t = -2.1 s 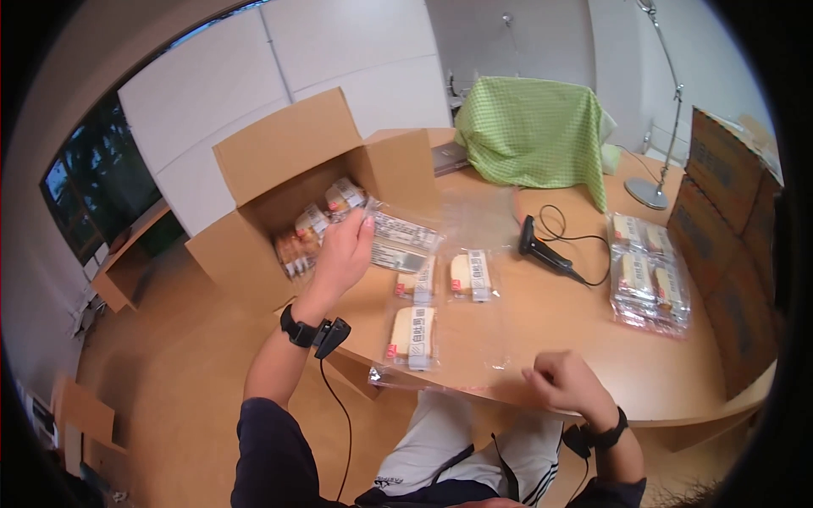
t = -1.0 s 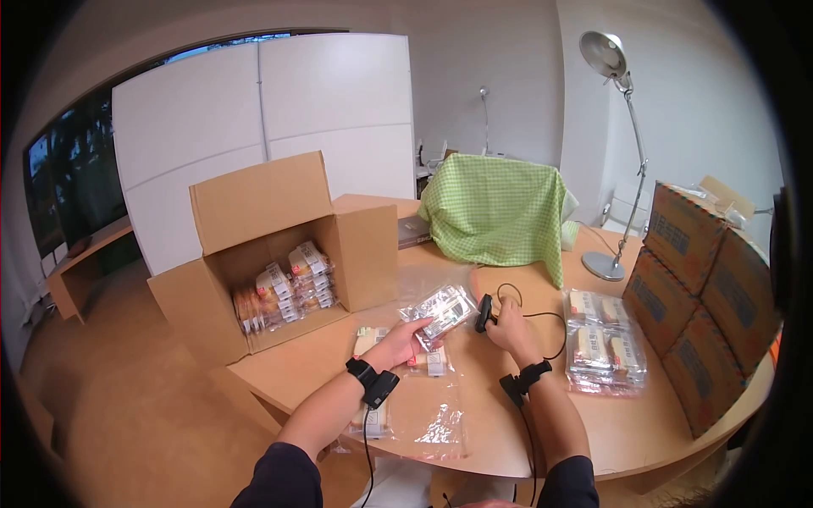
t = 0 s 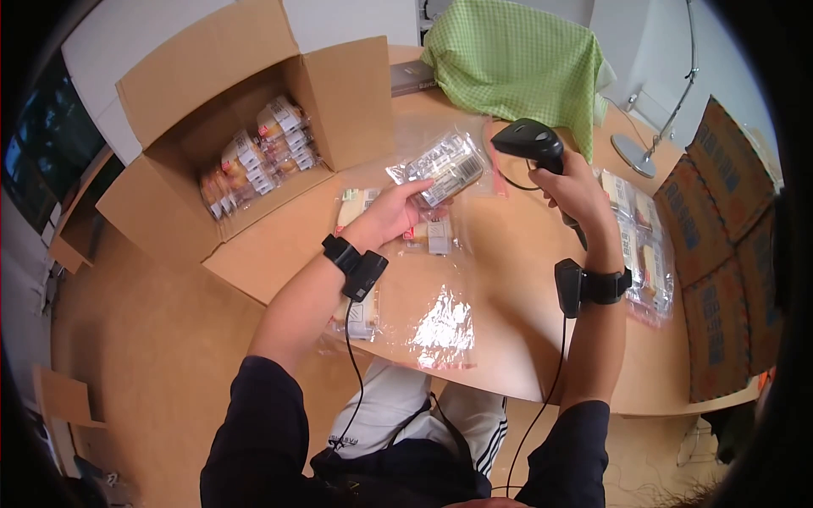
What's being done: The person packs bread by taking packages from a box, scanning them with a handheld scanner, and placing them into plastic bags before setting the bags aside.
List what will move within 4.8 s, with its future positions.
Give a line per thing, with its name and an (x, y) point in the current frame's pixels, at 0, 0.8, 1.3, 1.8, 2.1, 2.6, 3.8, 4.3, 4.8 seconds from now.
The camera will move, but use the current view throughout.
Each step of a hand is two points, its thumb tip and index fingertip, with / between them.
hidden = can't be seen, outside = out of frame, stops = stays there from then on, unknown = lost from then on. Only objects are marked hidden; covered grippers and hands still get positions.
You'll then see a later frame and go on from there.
wrapped bread slice: (443, 169) (440, 170) (444, 174) (444, 176) (446, 175) (447, 164) (450, 189) (499, 342) (504, 347)
black handheld barcode scanner: (539, 150) (518, 176) (530, 167) (512, 181) (510, 180) hidden (517, 193) stops
left hand: (429, 181)/(444, 178) (430, 182)/(444, 179) (429, 181)/(442, 178) (429, 181)/(443, 179) (429, 183)/(441, 181) (431, 186)/(435, 168) (425, 173)/(440, 180) (433, 182)/(453, 214) (428, 325)/(437, 297)
right hand: (535, 169)/(540, 167) (519, 198)/(522, 197) (526, 183)/(536, 167) (512, 199)/(522, 174) (511, 202)/(519, 175) (491, 166)/(495, 161) (464, 206)/(459, 199) (522, 332)/(502, 324) (536, 345)/(507, 333)

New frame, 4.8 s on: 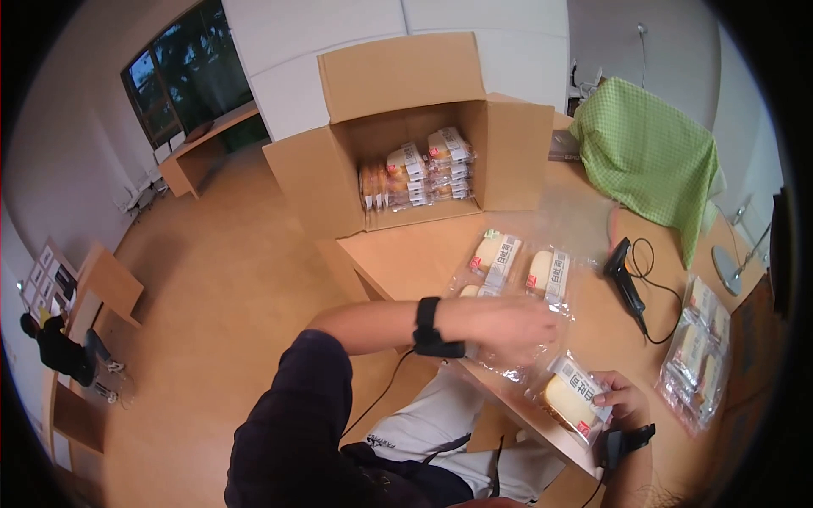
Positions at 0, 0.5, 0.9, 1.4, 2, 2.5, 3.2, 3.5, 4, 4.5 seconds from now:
wrapped bread slice: (574, 399) (572, 404) (563, 420) (562, 413) (560, 386) (562, 357) (561, 336) (562, 347) (545, 375) (537, 393)
clear plastic bag of bread packages: (511, 307) (507, 305) (515, 307) (520, 310) (523, 315) (528, 311) (523, 308) (529, 316) (521, 333) (505, 343)
left hand: (525, 359)/(540, 339) (503, 363)/(526, 356) (540, 351)/(538, 345) (557, 345)/(552, 341) (560, 352)/(562, 345) (546, 359)/(558, 347) (544, 371)/(563, 356) (535, 380)/(554, 367) (475, 375)/(484, 364) (427, 337)/(439, 353)
right hand: (600, 405)/(580, 390) (596, 405)/(578, 391) (592, 422)/(568, 405) (602, 411)/(586, 388) (580, 407)/(567, 376) (571, 398)/(567, 379) (568, 388)/(570, 368) (594, 366)/(599, 355) (564, 384)/(570, 347) (543, 421)/(546, 380)

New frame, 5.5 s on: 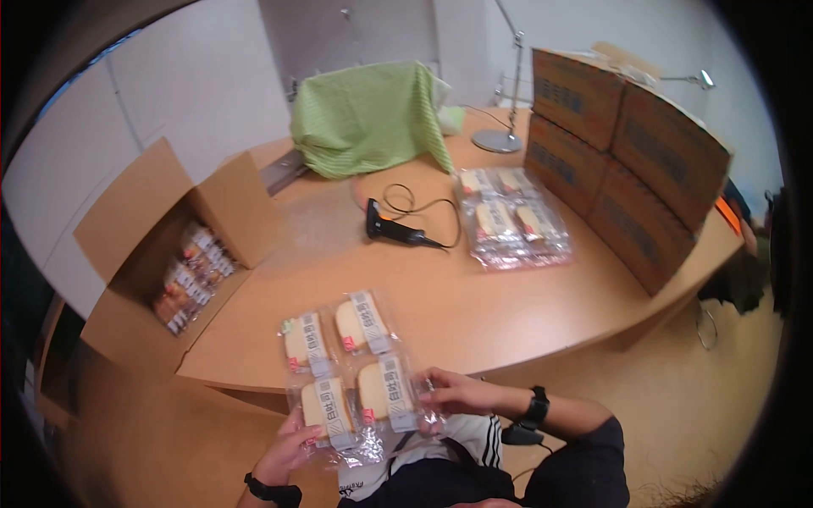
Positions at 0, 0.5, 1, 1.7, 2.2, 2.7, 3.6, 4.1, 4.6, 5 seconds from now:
wrapped bread slice: (386, 391) (392, 386) (382, 389) (399, 381) (401, 368) (422, 337) (497, 258) (528, 176) (535, 158) (544, 219)
clear plastic bag of bread packages: (349, 371) (356, 369) (369, 361) (382, 351) (368, 349) (390, 345) (456, 266) (497, 183) (513, 156) (511, 196)
left hand: (319, 432)/(318, 403) (353, 404)/(349, 362) (412, 384)/(419, 341) (431, 375)/(442, 330) (374, 378)/(372, 335) (344, 371)/(331, 326) (392, 273)/(393, 242) (449, 180)/(455, 168) (476, 159)/(477, 152) (500, 205)/(490, 195)
right hand: (422, 396)/(410, 388) (411, 372)/(398, 362) (398, 381)/(392, 360) (409, 364)/(397, 351) (409, 362)/(401, 323) (434, 332)/(435, 288) (516, 254)/(522, 210) (537, 171)/(537, 145) (547, 145)/(543, 127) (555, 204)/(547, 193)

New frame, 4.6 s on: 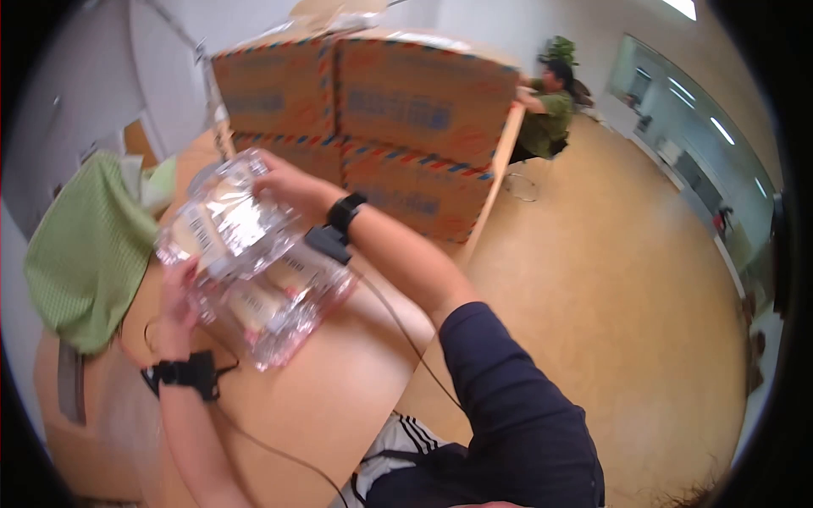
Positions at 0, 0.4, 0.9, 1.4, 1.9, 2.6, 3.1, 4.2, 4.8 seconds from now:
wrapped bread slice: (250, 210) (295, 254) (281, 249) stops
clear plastic bag of bread packages: (226, 222) (256, 258) (250, 257) stops
clear plastic bag with red strip: hidden hidden hidden (115, 449) (115, 449) (108, 442) (111, 442) (145, 453) (189, 467)
left hand: (192, 257)/(191, 241) (245, 290)/(231, 276) (240, 297)/(203, 282) (185, 426)/(182, 413) (156, 448)/(147, 440) (157, 437)/(145, 428) (143, 439)/(144, 437) (168, 441)/(170, 440) (193, 453)/(175, 427)
right hand: (254, 191)/(241, 168) (299, 236)/(286, 224) (287, 232)/(279, 205) (305, 278)/(279, 267) (253, 448)/(248, 454) (222, 427)/(220, 438) (224, 426)/(222, 436) (234, 422)/(238, 434) (246, 408)/(273, 425)

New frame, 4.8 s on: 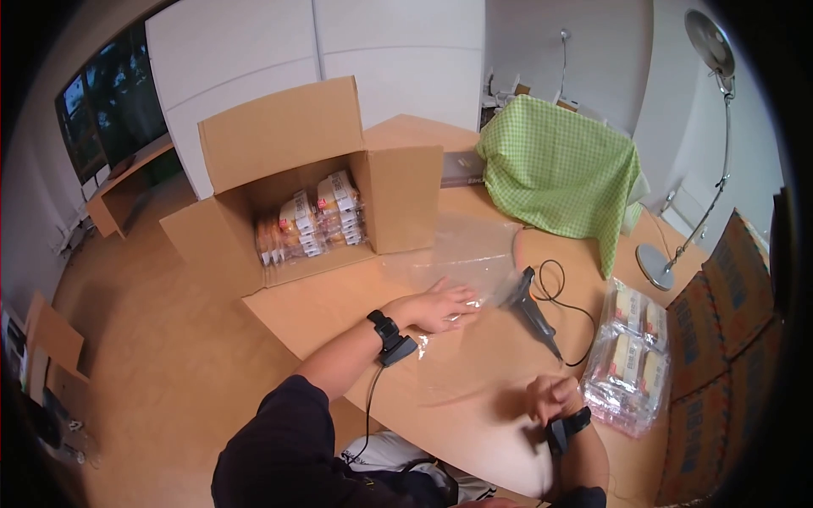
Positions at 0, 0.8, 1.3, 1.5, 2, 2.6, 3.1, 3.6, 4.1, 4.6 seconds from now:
clear plastic bag with red strip: (467, 337) (459, 350) (460, 358) (461, 356) (464, 355) (462, 372) stops
wrapped bread slice: hidden (337, 189) (337, 189) (337, 189) (336, 200) (437, 295) (506, 294) (502, 284) stops
left hand: (457, 328)/(478, 309) (454, 288)/(455, 294) (405, 230)/(405, 237) (353, 211)/(348, 211) (340, 208)/(335, 190) (412, 272)/(419, 272) (484, 273)/(494, 278) (490, 284)/(499, 277) stops
right hand: (557, 398)/(538, 421) (505, 373)/(498, 369) (520, 365)/(508, 359) (520, 365)/(509, 359) (519, 367)/(508, 363) (516, 364)/(508, 363) (519, 362)/(514, 367) (518, 364)/(511, 362) (537, 337)/(542, 329) (527, 315)/(537, 303)

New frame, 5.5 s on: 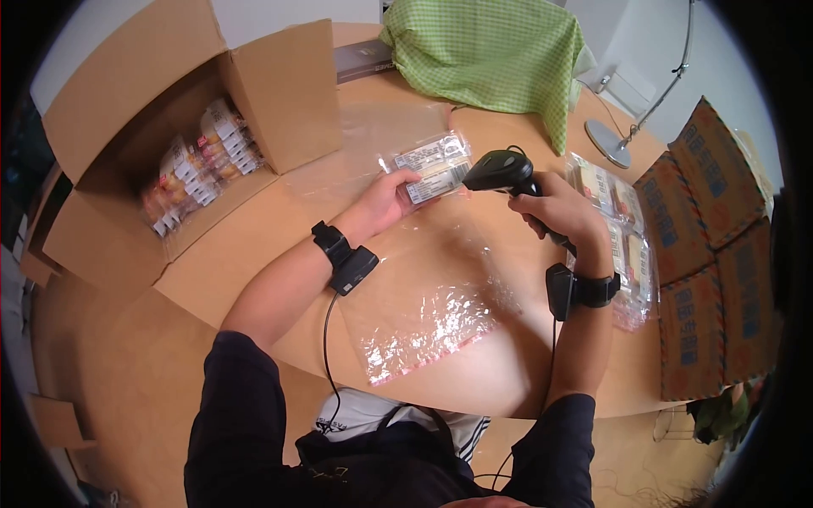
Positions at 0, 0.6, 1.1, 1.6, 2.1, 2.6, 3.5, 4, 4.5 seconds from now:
black handheld barcode scanner: (511, 178) (511, 168) (487, 156) (445, 140) (448, 134) (454, 141) stops
clear plastic bag with red strip: (426, 301) (426, 301) (426, 301) (426, 301) (426, 301) (426, 301) (426, 301) (426, 301) (406, 282)
wrapped bread slice: (431, 168) (435, 176) (445, 221) (434, 213) (431, 203) (441, 188) (485, 250) (530, 299) (522, 337)
left hand: (418, 172)/(432, 166) (421, 179)/(435, 166) (434, 200)/(445, 192) (432, 195)/(444, 194) (432, 186)/(439, 187) (430, 177)/(445, 172) (439, 191)/(444, 200) (439, 305)/(432, 288) (440, 333)/(436, 312)
right hand: (516, 202)/(522, 207) (508, 197)/(514, 197) (486, 177)/(490, 150) (445, 164)/(449, 134) (446, 154)/(453, 129) (450, 152)/(454, 168) (507, 257)/(507, 213) (561, 297)/(525, 256) (557, 323)/(515, 282)

